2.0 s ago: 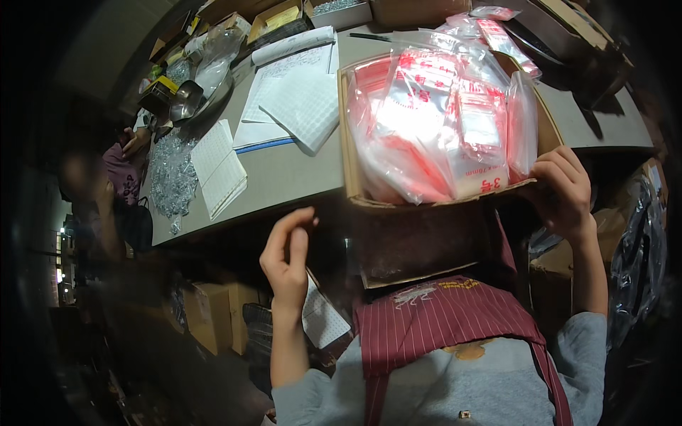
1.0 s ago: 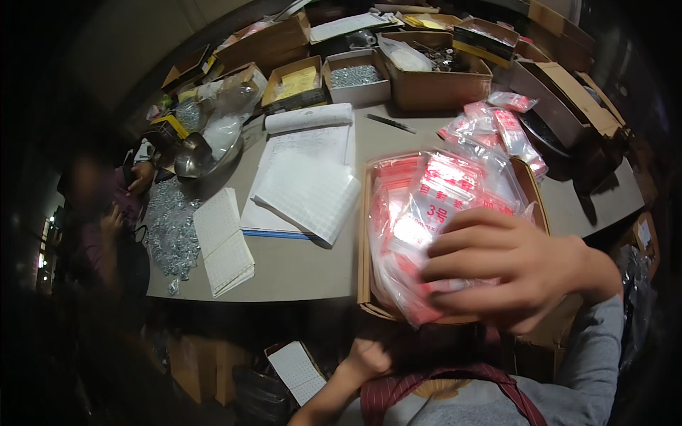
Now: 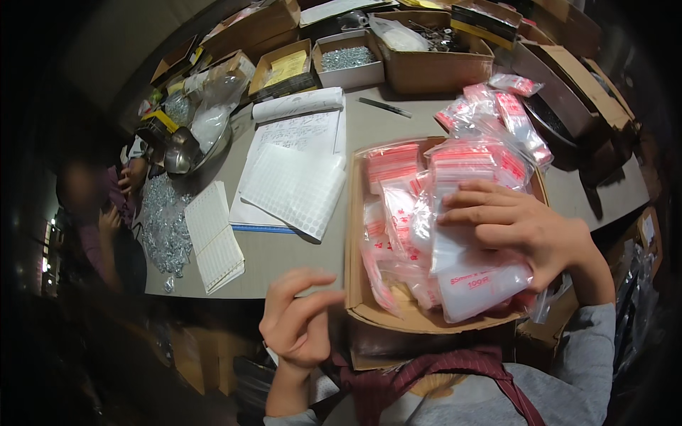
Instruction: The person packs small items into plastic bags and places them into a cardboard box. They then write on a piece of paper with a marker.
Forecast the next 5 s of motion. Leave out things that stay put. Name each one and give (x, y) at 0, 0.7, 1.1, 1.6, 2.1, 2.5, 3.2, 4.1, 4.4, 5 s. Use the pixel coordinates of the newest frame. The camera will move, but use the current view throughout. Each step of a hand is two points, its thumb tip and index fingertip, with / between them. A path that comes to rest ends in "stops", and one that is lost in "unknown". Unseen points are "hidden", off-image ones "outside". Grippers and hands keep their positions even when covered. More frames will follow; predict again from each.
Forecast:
bunch of red-printed zip bag packs: (477, 218) (492, 195) (502, 153) (505, 146) (508, 147) (506, 146) (509, 145) (512, 193) (486, 203) (492, 196)
left hand: (323, 302)/(338, 291) (385, 249)/(395, 167) (379, 248)/(404, 208) (353, 186)/(364, 159) (388, 242)/(401, 201) (386, 195)/(390, 182) (396, 193)/(381, 180) (436, 264)/(431, 209) (429, 263)/(416, 192) (373, 195)/(375, 148)
right hand: (505, 282)/(486, 242) (524, 181)/(516, 180) (531, 135)/(501, 126) (539, 137)/(518, 122) (540, 139)/(518, 127) (539, 138)/(516, 129) (541, 137)/(519, 129) (453, 289)/(423, 260) (496, 241)/(493, 171) (526, 193)/(527, 194)

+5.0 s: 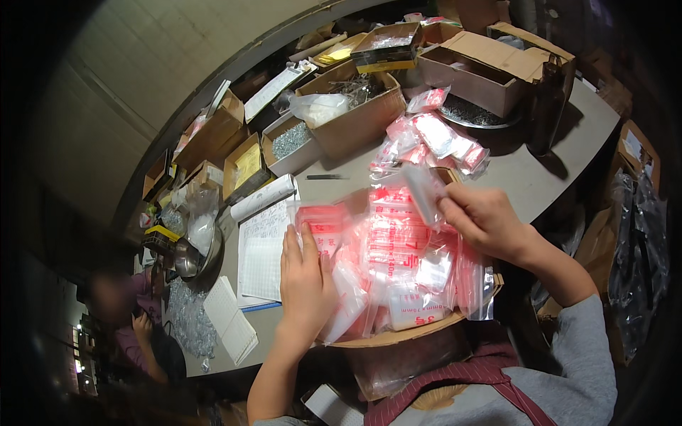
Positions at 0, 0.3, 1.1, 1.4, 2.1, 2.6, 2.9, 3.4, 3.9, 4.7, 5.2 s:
large pack of clear zip bags: (474, 275) (474, 275) (487, 268) (442, 255) (397, 243) (403, 246) (380, 232) (376, 232) (358, 236) (355, 226) (344, 232)
small red-printed bag pack: hidden hidden hidden hidden hidden hidden hidden (468, 278) (485, 265) (421, 138) (418, 137)
left hand: (326, 260)/(312, 225) (376, 277)/(359, 218) (416, 313)/(406, 245) (440, 305)/(418, 236) (369, 302)/(370, 303) (423, 322)/(392, 246) (431, 311)/(406, 234) (432, 303)/(413, 239) (464, 292)/(456, 231) (396, 295)/(392, 282) (378, 316)/(357, 312)
right hand: (445, 208)/(451, 208) (430, 291)/(404, 272) (483, 244)/(482, 229) (426, 213)/(420, 185) (475, 253)/(460, 234) (449, 234)/(401, 203) (427, 226)/(415, 201) (478, 291)/(470, 276) (529, 270)/(509, 261) (445, 159)/(432, 148) (440, 299)/(438, 280)

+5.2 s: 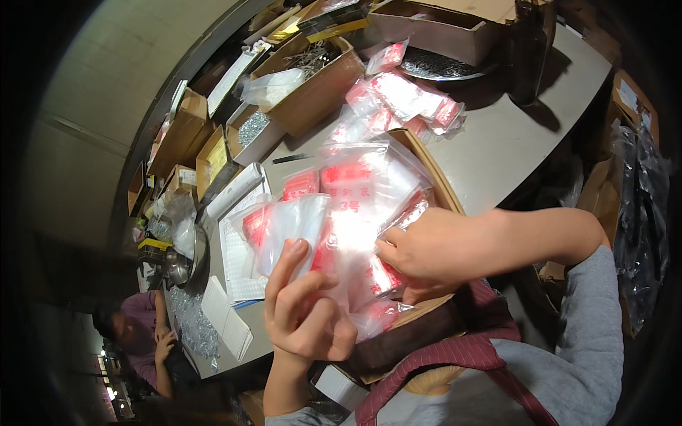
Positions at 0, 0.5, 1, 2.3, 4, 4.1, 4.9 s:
cardboard box of zip bag packs: (362, 232) (362, 232) (362, 232) (362, 232) (362, 232) (362, 232) (371, 220)
bunch of red-printed zip bag packs: (360, 197) (360, 197) (346, 200) (363, 172) hidden hidden hidden
large pack of clear zip bags: (288, 232) (278, 238) (270, 243) (271, 237) (295, 224) (291, 222) (395, 223)
small pack of mini zip bags: hidden hidden hidden hidden (434, 121) (438, 128) (239, 286)
left hand: (341, 314)/(321, 309) (326, 318)/(313, 319) (311, 318)/(302, 313) (306, 307)/(298, 305) (361, 271)/(353, 246) (374, 262)/(366, 231) (234, 302)/(231, 276)
right hand: (417, 282)/(415, 260) (416, 252)/(407, 239) (352, 170)/(347, 161) (333, 159)/(329, 139) (438, 148)/(392, 93) (441, 154)/(396, 99) (437, 194)/(424, 164)

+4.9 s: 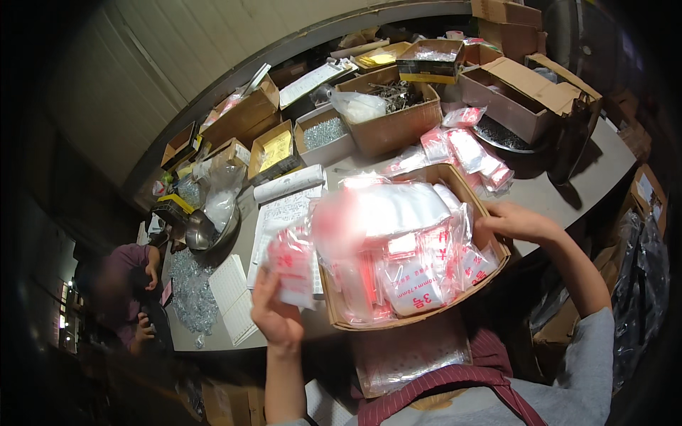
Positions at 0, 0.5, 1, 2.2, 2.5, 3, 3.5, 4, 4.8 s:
cardboard box of zip bag packs: (410, 249) (439, 276) (456, 268) (562, 66) stops
small pack of mini zip bags: (291, 264) (366, 311) (341, 319) (455, 95) (466, 180) (364, 200) (394, 236) (390, 224) (400, 217)
left hand: (282, 277)/(284, 253) (343, 315)/(347, 283) (331, 345)/(343, 300) (437, 97)/(439, 90) (428, 180)/(431, 162) (337, 203)/(333, 192) (388, 212)/(385, 223) (390, 214)/(390, 226) (389, 221)/(386, 229)
right hand: (482, 235)/(473, 211) (515, 297)/(518, 247) (558, 313)/(531, 249) (626, 92)/(624, 87) (499, 180)/(486, 164) (393, 176)/(397, 180) (390, 224)/(397, 226) (399, 212)/(400, 207) (409, 194)/(409, 193)

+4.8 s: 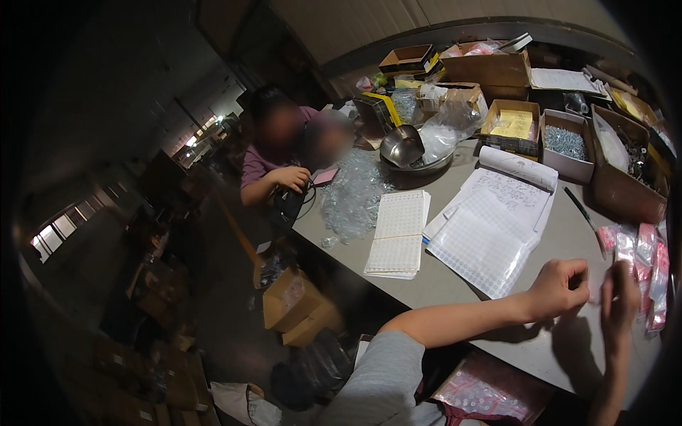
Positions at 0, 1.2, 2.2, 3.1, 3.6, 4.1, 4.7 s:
small pack of mini zip bags: (595, 290) (577, 277) (573, 275) (580, 275) (532, 212) (527, 209) (554, 254)
small clear zip bag: hidden hidden hidden hidden (599, 261) (584, 270) (582, 284)
left hand: (588, 286)/(579, 290) (572, 223)/(594, 251) (577, 240)/(585, 266) (578, 235)/(584, 253) (509, 182)/(534, 197) (508, 179)/(529, 195) (552, 215)/(567, 237)
right hand: (612, 275)/(613, 274) (579, 285)/(579, 264) (585, 283)/(588, 272) (597, 284)/(586, 270) (605, 255)/(596, 258) (595, 273)/(593, 253) (586, 275)/(591, 261)

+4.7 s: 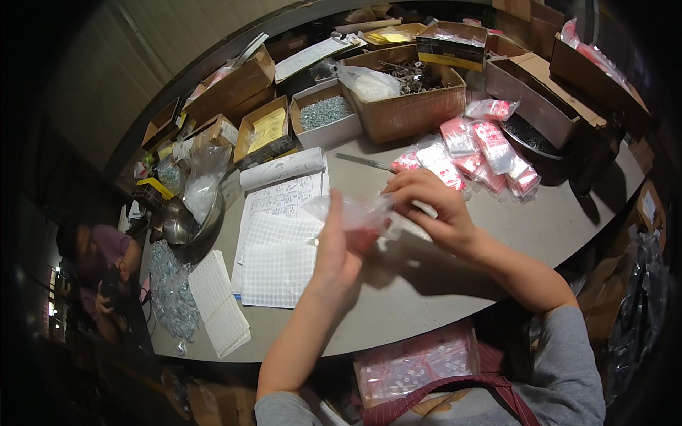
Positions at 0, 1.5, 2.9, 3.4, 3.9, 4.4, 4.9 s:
small pack of mini zip bags: (357, 222) (278, 224) stops
small clear zip bag: hidden (401, 225) (373, 297) stops
small clear zip bag: hidden (364, 216) (366, 219) (342, 192) (336, 178) stops
small clear zip bag: (400, 229) (391, 206) (396, 214) (379, 213) (377, 208) (380, 207) (369, 228)
left hand: (329, 191)/(361, 197) (336, 196)/(332, 193) (377, 214)/(377, 231) (356, 222)/(366, 203) (358, 214)/(351, 209) (352, 196)/(345, 194) (360, 208)/(342, 182)
right hand: (398, 218)/(395, 203) (409, 200)/(409, 196) (403, 188)/(402, 190) (399, 207)/(401, 194) (398, 200)/(397, 188) (387, 199)/(395, 184) (393, 193)/(396, 183)

